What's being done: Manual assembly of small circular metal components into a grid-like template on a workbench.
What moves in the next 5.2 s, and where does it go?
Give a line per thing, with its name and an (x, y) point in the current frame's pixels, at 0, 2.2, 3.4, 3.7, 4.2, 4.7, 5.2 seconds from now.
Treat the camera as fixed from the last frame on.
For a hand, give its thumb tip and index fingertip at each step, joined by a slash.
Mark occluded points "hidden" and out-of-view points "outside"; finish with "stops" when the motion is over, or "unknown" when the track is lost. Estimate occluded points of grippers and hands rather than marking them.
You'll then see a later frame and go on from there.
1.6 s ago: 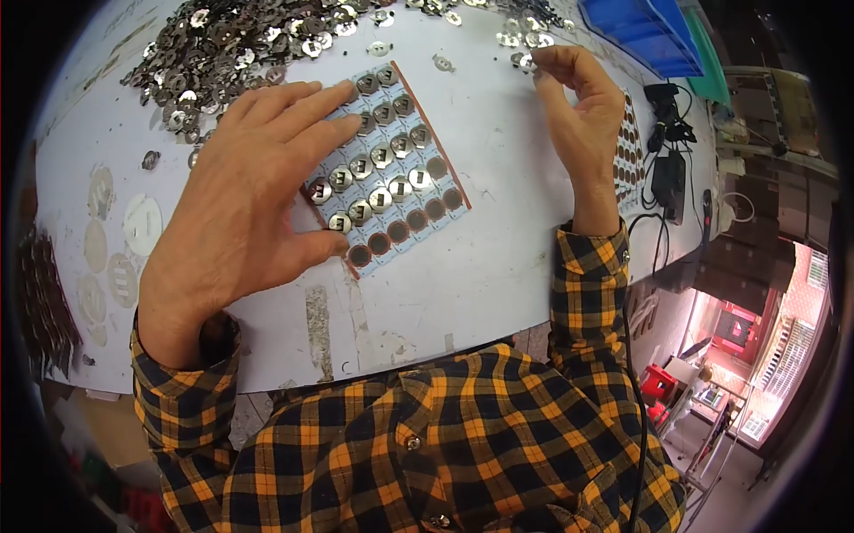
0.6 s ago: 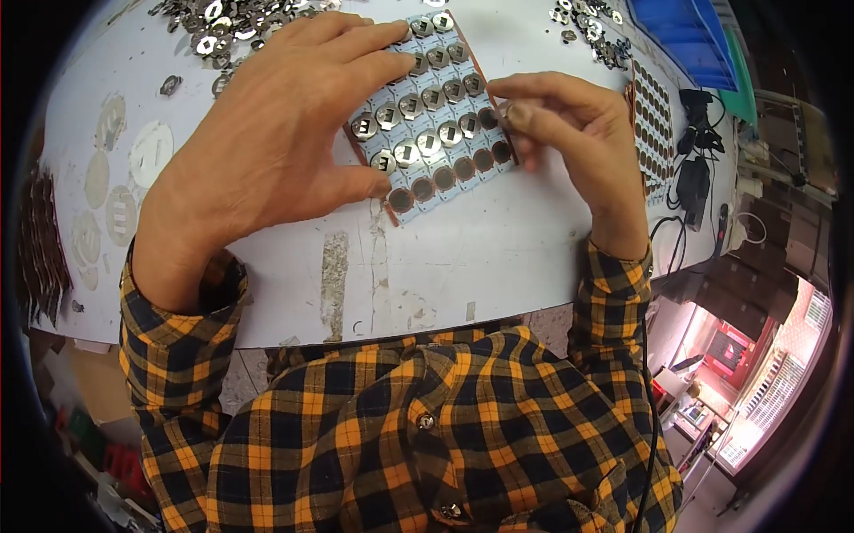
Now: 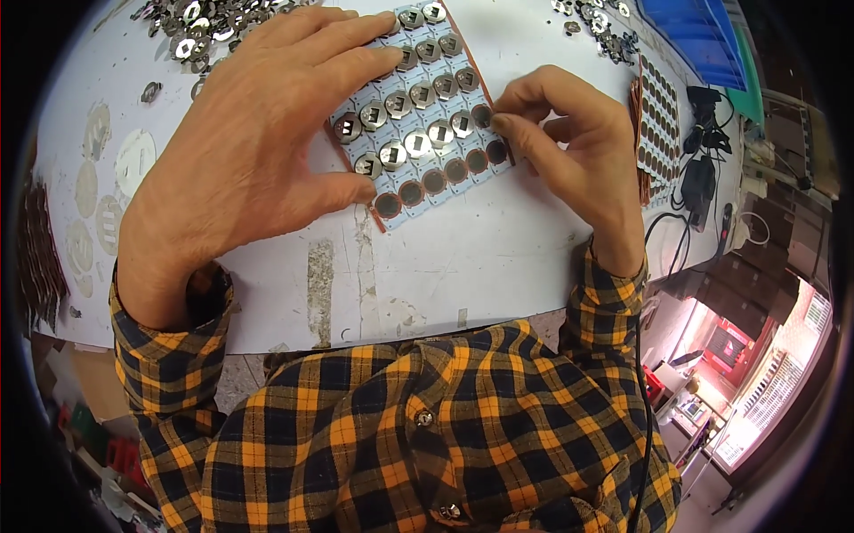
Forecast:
small slotted metal disc: hidden hidden (545, 79) (548, 84) (415, 192) (412, 198) (404, 195)
left hand: (336, 184)/(408, 51) (359, 162)/(399, 48) (394, 156)/(405, 52) (385, 152)/(399, 40) (390, 155)/(409, 40) (381, 167)/(390, 59) (389, 179)/(414, 43)
right hand: (503, 119)/(500, 102) outside (555, 96)/(538, 68) (563, 84)/(552, 68) (446, 195)/(433, 177) (437, 201)/(429, 188) (435, 198)/(419, 190)

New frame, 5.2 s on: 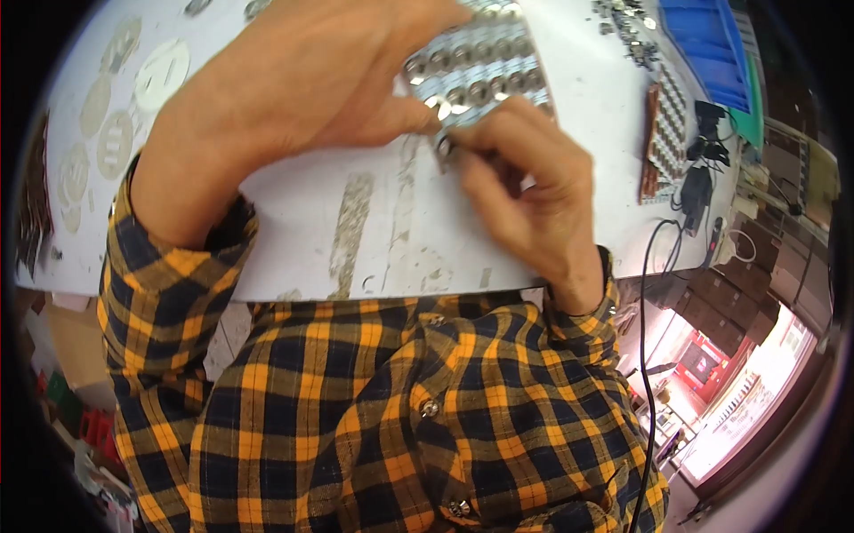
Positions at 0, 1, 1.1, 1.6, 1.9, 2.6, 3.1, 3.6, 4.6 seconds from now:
small slotted metal disc: hidden (573, 73) (576, 81) (564, 115) (562, 118) (476, 139) stops
left hand: (449, 118)/(511, 2) (406, 102)/(462, 15) (402, 103)/(459, 17) (433, 77)/(502, 0) (452, 113)/(501, 12) (442, 104)/(463, 6) (442, 108)/(462, 9) (437, 111)/(465, 9) (397, 98)/(463, 9)
right hand: (472, 154)/(459, 144) (570, 67)/(573, 61) (572, 78)/(574, 73) (584, 114)/(571, 102) (558, 120)/(560, 108) (509, 137)/(490, 127) (495, 140)/(496, 132) (490, 143)/(483, 130) (603, 35)/(611, 33)

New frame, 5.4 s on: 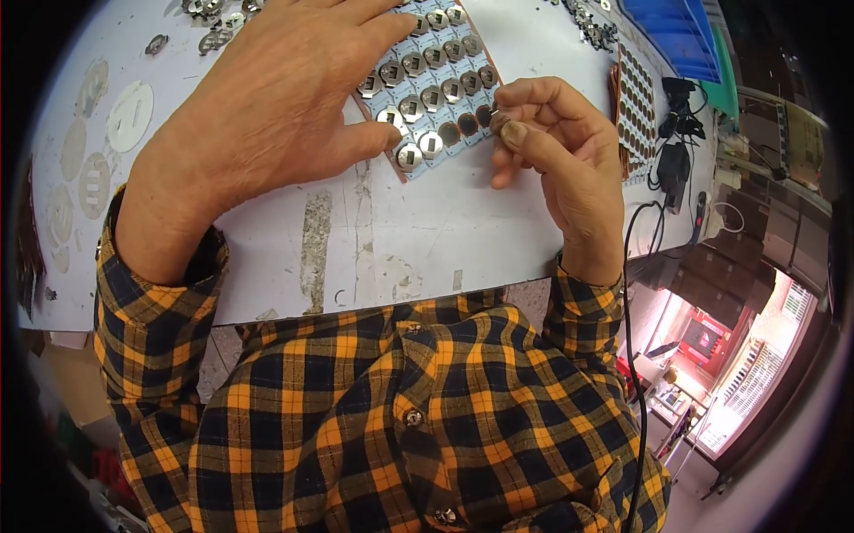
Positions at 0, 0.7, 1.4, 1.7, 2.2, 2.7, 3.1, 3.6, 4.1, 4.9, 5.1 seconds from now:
small slotted metal disc: (500, 123) (457, 140) (453, 132) (454, 134) (450, 135) (452, 132) (454, 139) stops
small slotted metal disc: hidden hidden hidden hidden hidden hidden hidden (524, 73) (537, 71) (506, 126) (467, 131)
left hand: (418, 130)/(457, 5) (389, 118)/(412, 9) (411, 105)/outside (412, 98)/outside (416, 104)/outside (366, 140)/(432, 28) (342, 144)/(410, 28) (332, 143)/(410, 28) (337, 136)/(417, 24) (368, 109)/(438, 15) (417, 118)/(451, 5)
right hand: (513, 122)/(500, 95) (474, 129)/(444, 78) (459, 136)/(465, 117) (461, 148)/(468, 138) (459, 147)/(471, 127) (453, 155)/(460, 134) (548, 57)/(543, 38) (595, 80)/(593, 64) (542, 77)/(543, 62) (516, 128)/(510, 106) (494, 132)/(479, 123)

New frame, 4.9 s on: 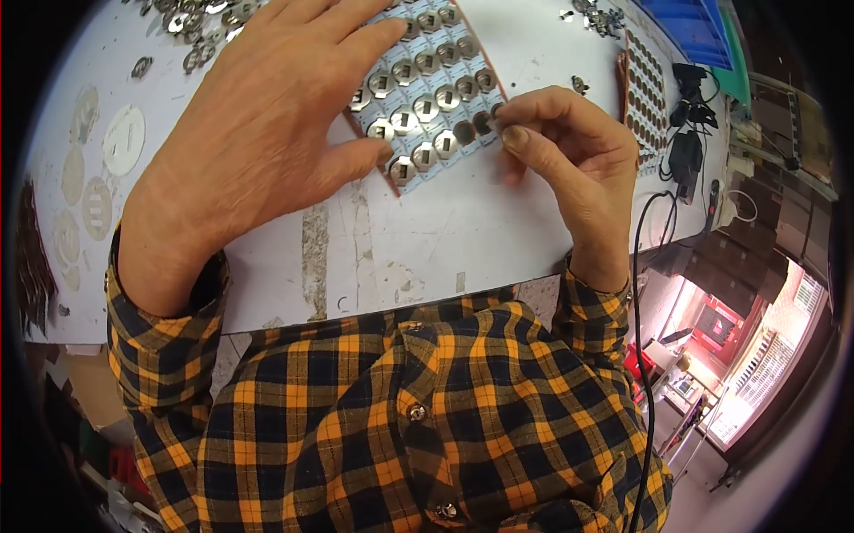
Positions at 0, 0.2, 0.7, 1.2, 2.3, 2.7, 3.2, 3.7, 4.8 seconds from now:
small slotted metal disc: (498, 124) (457, 132) (462, 132) stops
small slotted metal disc: hidden hidden hidden hidden (554, 123) (498, 125) (479, 120) (475, 120) hidden
left hand: (354, 116)/(414, 12) (401, 126)/(417, 5) (413, 123)/(411, 12) (391, 111)/(428, 9) (391, 111)/(431, 12) (421, 128)/(410, 10) (353, 113)/(397, 18) (361, 129)/(385, 22) (301, 96)/(335, 3)
right hand: (508, 126)/(501, 102) (487, 130)/(470, 123) (482, 130)/(470, 121) (478, 147)/(465, 122) (555, 132)/(551, 114) (513, 126)/(499, 111) (494, 124)/(487, 112) (494, 118)/(483, 109) (435, 103)/(460, 103)

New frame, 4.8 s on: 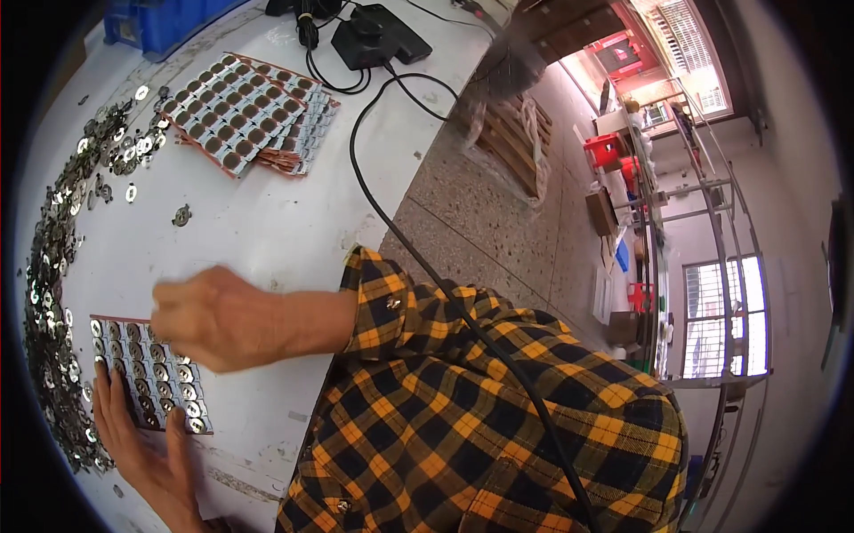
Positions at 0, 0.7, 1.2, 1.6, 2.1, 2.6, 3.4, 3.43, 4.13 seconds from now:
small slotted metal disc: (181, 215) (181, 215) (204, 236) (167, 298) (135, 339) (151, 359) (137, 287) (139, 283) (133, 349)
left hand: (160, 416)/(109, 374) (188, 409)/(122, 369) (185, 406)/(120, 365) (166, 367)/(134, 343) (119, 362)/(125, 344) (151, 371)/(133, 349) (139, 369)/(122, 362) (137, 372)/(119, 363) (117, 372)/(116, 336)
right hand: (182, 342)/(184, 328) (223, 181)/(208, 166) (202, 208)/(182, 184) (146, 271)/(137, 268) (125, 325)/(130, 334) (136, 338)/(134, 339) (128, 270)/(123, 269) (128, 263)/(123, 263) (151, 347)/(119, 332)

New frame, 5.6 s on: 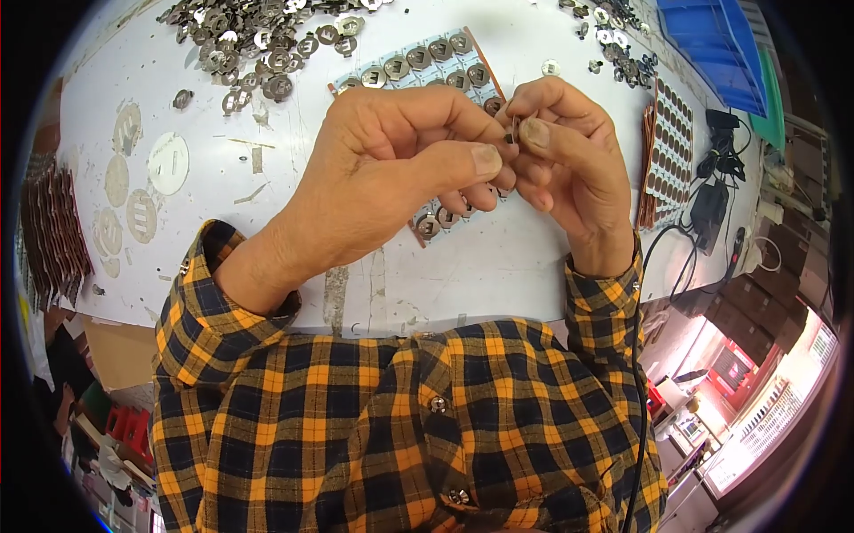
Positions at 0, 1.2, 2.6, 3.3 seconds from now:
small slotted metal disc: (514, 131) (520, 172) (509, 182) hidden
right hand: (523, 123)/(505, 103) (532, 178)/(530, 172) (524, 185)/(525, 166) (600, 161)/(610, 142)

